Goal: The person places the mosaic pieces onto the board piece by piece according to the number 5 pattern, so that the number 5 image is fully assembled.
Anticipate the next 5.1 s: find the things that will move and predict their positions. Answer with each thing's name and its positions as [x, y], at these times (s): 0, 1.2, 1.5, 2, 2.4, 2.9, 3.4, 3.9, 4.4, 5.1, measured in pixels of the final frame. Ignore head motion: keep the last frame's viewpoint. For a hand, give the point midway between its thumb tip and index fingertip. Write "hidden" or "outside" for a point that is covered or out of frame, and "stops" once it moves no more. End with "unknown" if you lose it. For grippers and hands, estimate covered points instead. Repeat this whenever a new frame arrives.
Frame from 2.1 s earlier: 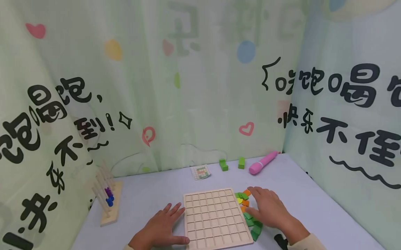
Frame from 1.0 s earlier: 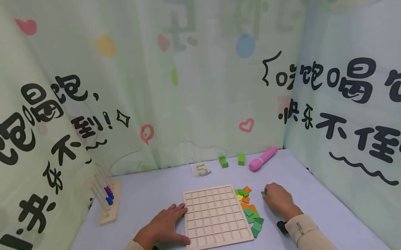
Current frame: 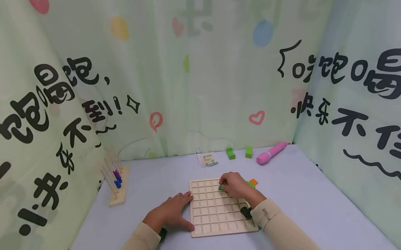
dark green quarter-circle tile: [221, 187] [209, 189] stops
orange square tile: [252, 193] [252, 193] [252, 193] [252, 193] [252, 191] [251, 190] [250, 190] [243, 187] [219, 191] [210, 194]
right hand: [226, 184] [214, 185] [216, 185] [246, 181] [259, 190] [259, 191] [257, 189] [249, 185] [225, 188] [216, 190]

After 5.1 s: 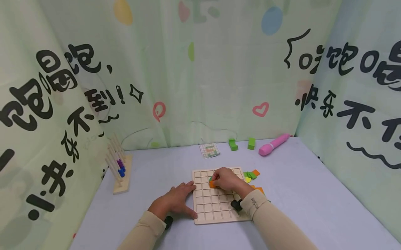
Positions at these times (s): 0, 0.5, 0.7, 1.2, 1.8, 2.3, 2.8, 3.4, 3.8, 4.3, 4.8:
orange square tile: [256, 173] [256, 173] [256, 173] [256, 173] [256, 173] [258, 174] [258, 173] [237, 175] [224, 181] [214, 189] [213, 192]
right hand: [219, 182] [218, 182] [219, 182] [237, 173] [261, 169] [263, 174] [263, 173] [242, 172] [230, 178] [221, 185] [220, 189]

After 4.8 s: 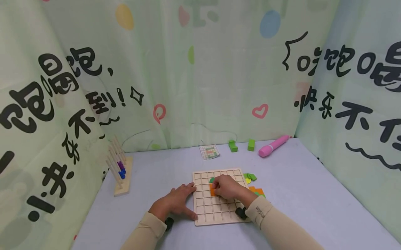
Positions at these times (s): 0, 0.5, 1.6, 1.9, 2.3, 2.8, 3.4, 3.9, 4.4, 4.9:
orange square tile: [252, 189] [252, 189] [252, 189] [252, 189] [252, 189] [255, 187] [236, 186] [223, 191] stops
right hand: [220, 190] [218, 190] [251, 184] [256, 188] [256, 188] [258, 186] [242, 184] [229, 187] [228, 189] [227, 190]

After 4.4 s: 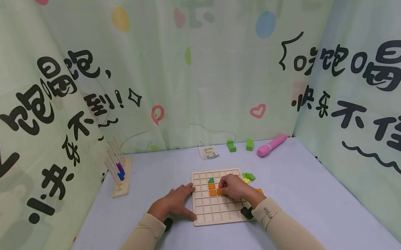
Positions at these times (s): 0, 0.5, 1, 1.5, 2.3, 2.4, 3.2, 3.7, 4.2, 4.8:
orange square tile: [260, 191] [260, 191] [260, 191] [259, 191] [258, 191] [258, 191] [259, 191] [248, 185] [231, 188] [227, 190]
right hand: [226, 189] [225, 189] [227, 189] [245, 186] [262, 188] [262, 189] [264, 190] [253, 184] [236, 186] [233, 187]

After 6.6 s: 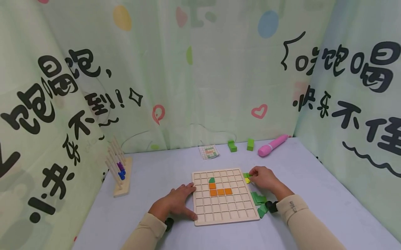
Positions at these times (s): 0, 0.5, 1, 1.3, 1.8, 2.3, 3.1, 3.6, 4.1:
light green square tile: hidden [252, 175] [251, 174] [248, 173] [236, 173] [221, 178] stops
right hand: [254, 175] [259, 174] [258, 175] [255, 173] [242, 171] [226, 175] [223, 176] [227, 175] [246, 171]

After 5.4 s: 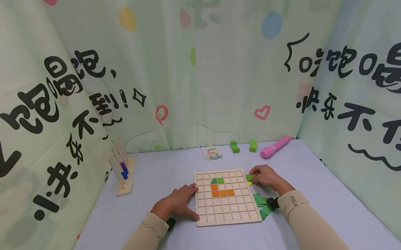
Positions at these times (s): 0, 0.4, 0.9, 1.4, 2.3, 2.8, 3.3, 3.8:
light green square tile: [249, 178] [244, 176] [231, 178] [227, 179] stops
right hand: [255, 176] [249, 174] [236, 176] [233, 177] [234, 175] [248, 172] [253, 175] [254, 176]

